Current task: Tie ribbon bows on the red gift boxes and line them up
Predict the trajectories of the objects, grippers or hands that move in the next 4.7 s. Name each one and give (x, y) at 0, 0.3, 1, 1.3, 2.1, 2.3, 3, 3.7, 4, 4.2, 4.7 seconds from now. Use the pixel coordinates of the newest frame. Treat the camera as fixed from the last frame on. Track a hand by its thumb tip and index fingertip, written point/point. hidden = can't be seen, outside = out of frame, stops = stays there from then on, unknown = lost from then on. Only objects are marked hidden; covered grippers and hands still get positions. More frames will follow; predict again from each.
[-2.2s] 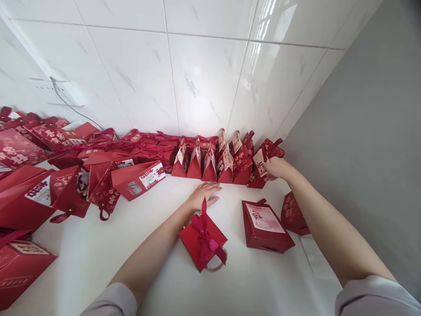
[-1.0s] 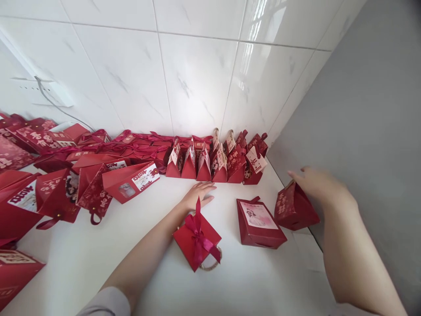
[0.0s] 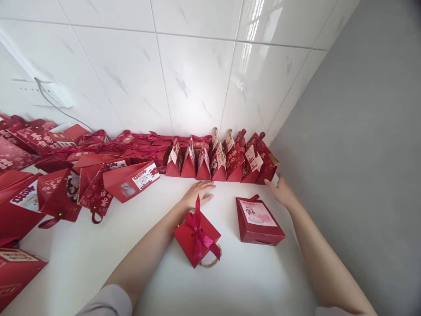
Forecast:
red gift box with pink wedding picture: (259, 220) (258, 220) (266, 240) (264, 268) (291, 194) (291, 182) (287, 176) (269, 143) stops
red gift box with white label and window: (131, 181) (131, 181) (131, 181) (131, 181) (131, 181) (131, 181) (131, 181) (131, 181) (128, 180) (132, 181) (128, 153)
right hand: (266, 179)/(277, 171) (263, 216)/(266, 199) (279, 220)/(283, 221) (260, 237)/(272, 244) (290, 206)/(312, 204) (293, 188)/(305, 189) (295, 177)/(295, 179) (267, 160)/(265, 162) (277, 165)/(274, 167) (287, 163)/(284, 163) (229, 180)/(227, 160)

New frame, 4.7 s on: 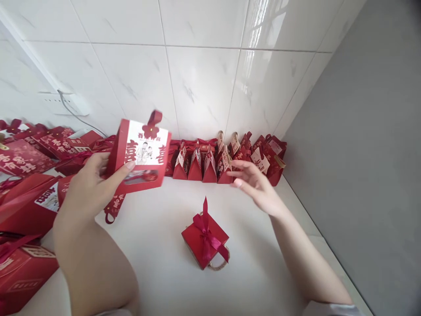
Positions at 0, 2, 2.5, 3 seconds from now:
red gift box with white label and window: (141, 156) (292, 172) stops
red gift box with blossoms and lettering: (114, 204) (114, 204) (114, 204) (118, 188)

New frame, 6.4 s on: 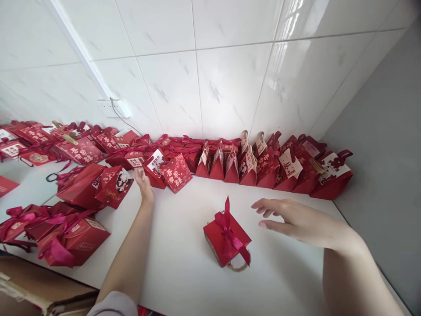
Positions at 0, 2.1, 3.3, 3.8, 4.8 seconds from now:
red gift box with ribbon bow and ring handle: (227, 237) (230, 231) (231, 215) stops
red gift box with white lettered flap: (153, 169) (145, 164) stops
left hand: (147, 174)/(138, 167) (223, 247)/(224, 215) (209, 200)/(211, 196) (220, 204)/(217, 208) (218, 209)/(218, 211)
right hand: (264, 219)/(255, 210) (260, 223)/(257, 203) (259, 223)/(256, 229) (219, 253)/(215, 233) (215, 254)/(213, 226)

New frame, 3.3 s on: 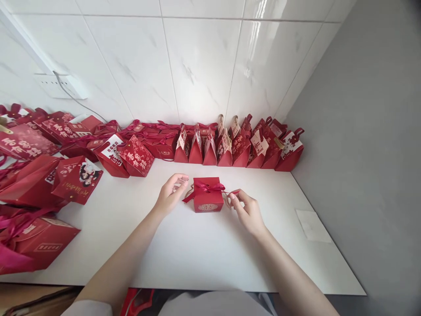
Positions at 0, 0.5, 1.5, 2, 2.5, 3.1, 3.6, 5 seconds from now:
red gift box with ribbon bow and ring handle: (208, 194) (206, 190) (205, 187) (206, 185) (205, 184) (210, 185) stops
left hand: (186, 183)/(188, 179) (197, 184)/(195, 188) (196, 189)/(196, 191) (196, 191)/(199, 187) (198, 194)/(205, 183) (206, 207)/(212, 189) (206, 207)/(214, 188) (203, 201)/(197, 174)
right hand: (232, 195)/(230, 202) (197, 226)/(193, 210) (195, 228)/(192, 206) (196, 229)/(190, 213) (207, 217)/(200, 225) (235, 196)/(233, 196) (232, 192)/(228, 188) (227, 195)/(229, 181)

